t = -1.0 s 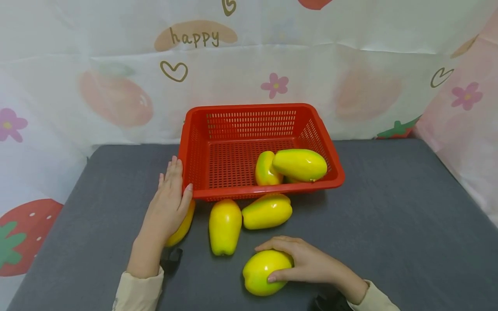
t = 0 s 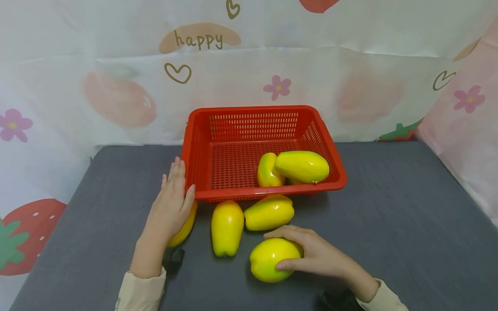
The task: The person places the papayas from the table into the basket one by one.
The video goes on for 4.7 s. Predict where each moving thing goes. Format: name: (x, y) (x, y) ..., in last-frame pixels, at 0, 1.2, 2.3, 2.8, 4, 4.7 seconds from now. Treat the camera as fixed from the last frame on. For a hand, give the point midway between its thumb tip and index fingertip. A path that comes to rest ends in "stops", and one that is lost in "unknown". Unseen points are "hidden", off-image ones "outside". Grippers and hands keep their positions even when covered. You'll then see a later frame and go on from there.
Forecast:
yellow papaya with green streak: (275, 260) (283, 231) (290, 201) (292, 189) (281, 162) (280, 151)
yellow-green papaya: (302, 167) (302, 167) (302, 167) (302, 167) (288, 137) (282, 140)
right hand: (266, 244) (274, 219) (283, 193) (285, 180) (276, 153) (275, 142)

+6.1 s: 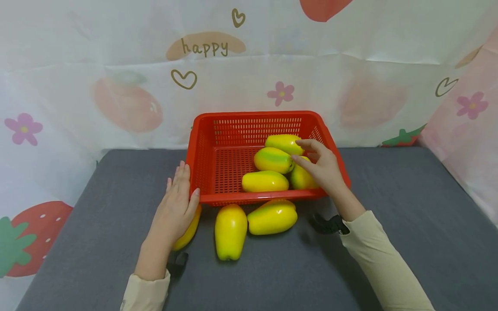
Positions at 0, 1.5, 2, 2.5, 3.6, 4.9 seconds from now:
right hand: (288, 150) (270, 213) stops

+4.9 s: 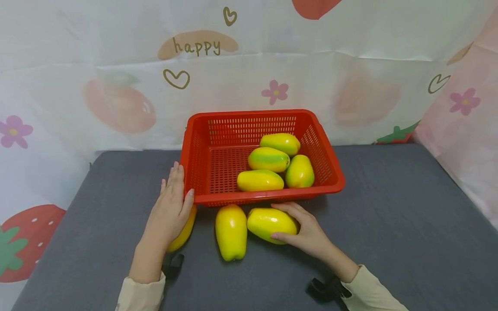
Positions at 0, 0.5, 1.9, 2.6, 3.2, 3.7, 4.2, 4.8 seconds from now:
yellow-green papaya: (272, 225) (272, 226) (271, 227) (271, 226) (277, 221) (282, 215) (286, 206) (284, 196)
right hand: (267, 215) (267, 215) (266, 217) (266, 217) (272, 213) (278, 208) (282, 201) (280, 191)

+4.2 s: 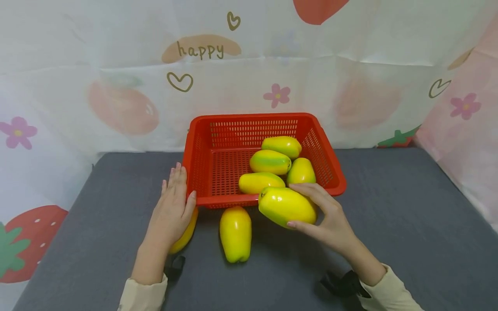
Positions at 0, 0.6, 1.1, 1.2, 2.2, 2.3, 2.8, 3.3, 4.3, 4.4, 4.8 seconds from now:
yellow-green papaya: (287, 208) (285, 198) (283, 186) (283, 185) (282, 176) (282, 175) (282, 172) (279, 171) (278, 168) (278, 168) (281, 160)
right hand: (284, 203) (282, 193) (279, 183) (279, 181) (276, 172) (277, 171) (277, 168) (277, 169) (275, 169) (276, 167) (279, 157)

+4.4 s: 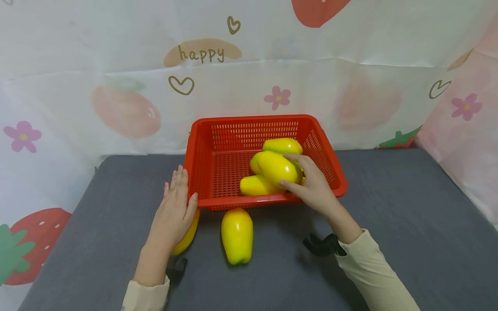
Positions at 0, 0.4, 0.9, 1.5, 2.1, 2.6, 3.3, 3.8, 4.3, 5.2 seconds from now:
yellow-green papaya: (279, 169) (282, 162) (288, 151) (293, 151) stops
right hand: (277, 168) (280, 159) (287, 149) (294, 145) (298, 147) (299, 159) (288, 177) (275, 191) (248, 223) (241, 224)

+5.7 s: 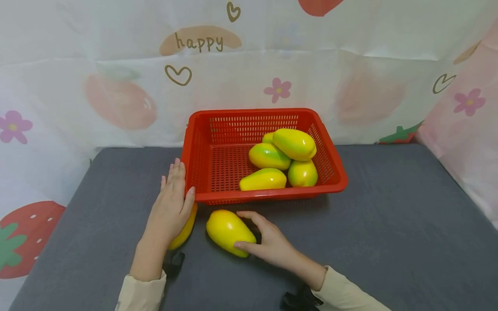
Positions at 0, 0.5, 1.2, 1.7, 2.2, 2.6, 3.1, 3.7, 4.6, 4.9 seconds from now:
yellow papaya with orange tip: (231, 233) (224, 235) (225, 237) (224, 236) (224, 236) (224, 236) (225, 235) (232, 224) (237, 186) (235, 172)
right hand: (233, 223) (223, 228) stops

